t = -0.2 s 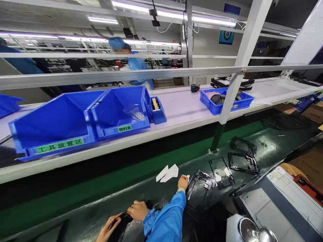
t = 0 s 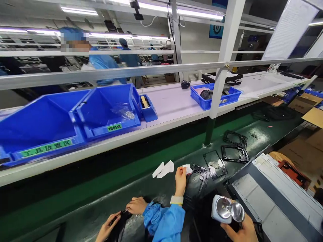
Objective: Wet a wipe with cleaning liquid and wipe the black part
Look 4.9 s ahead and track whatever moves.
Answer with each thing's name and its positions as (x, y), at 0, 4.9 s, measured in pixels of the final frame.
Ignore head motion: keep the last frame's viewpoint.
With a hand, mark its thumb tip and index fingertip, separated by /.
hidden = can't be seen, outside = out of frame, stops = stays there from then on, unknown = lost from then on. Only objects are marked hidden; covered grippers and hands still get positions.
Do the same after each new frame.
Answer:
white cleaning liquid bottle with metal cap: (225, 210) outside
white wipe: (187, 169) (216, 174)
left hand: (124, 200)/(127, 206) (218, 165)/(211, 173)
right hand: (220, 217)/(219, 201) outside/(285, 239)

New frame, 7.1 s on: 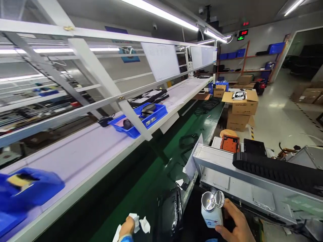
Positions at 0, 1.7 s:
white cleaning liquid bottle with metal cap: (212, 211) (233, 203)
right hand: (216, 224)/(214, 201) (244, 215)/(235, 192)

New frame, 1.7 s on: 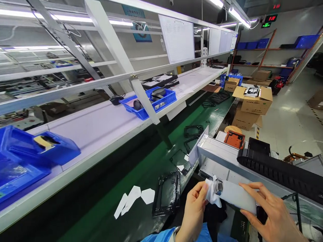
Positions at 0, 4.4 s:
white cleaning liquid bottle with metal cap: (236, 195) outside
white wipe: (212, 193) (280, 210)
left hand: (209, 183)/(213, 187) (284, 193)/(280, 194)
right hand: (245, 208)/(239, 185) outside

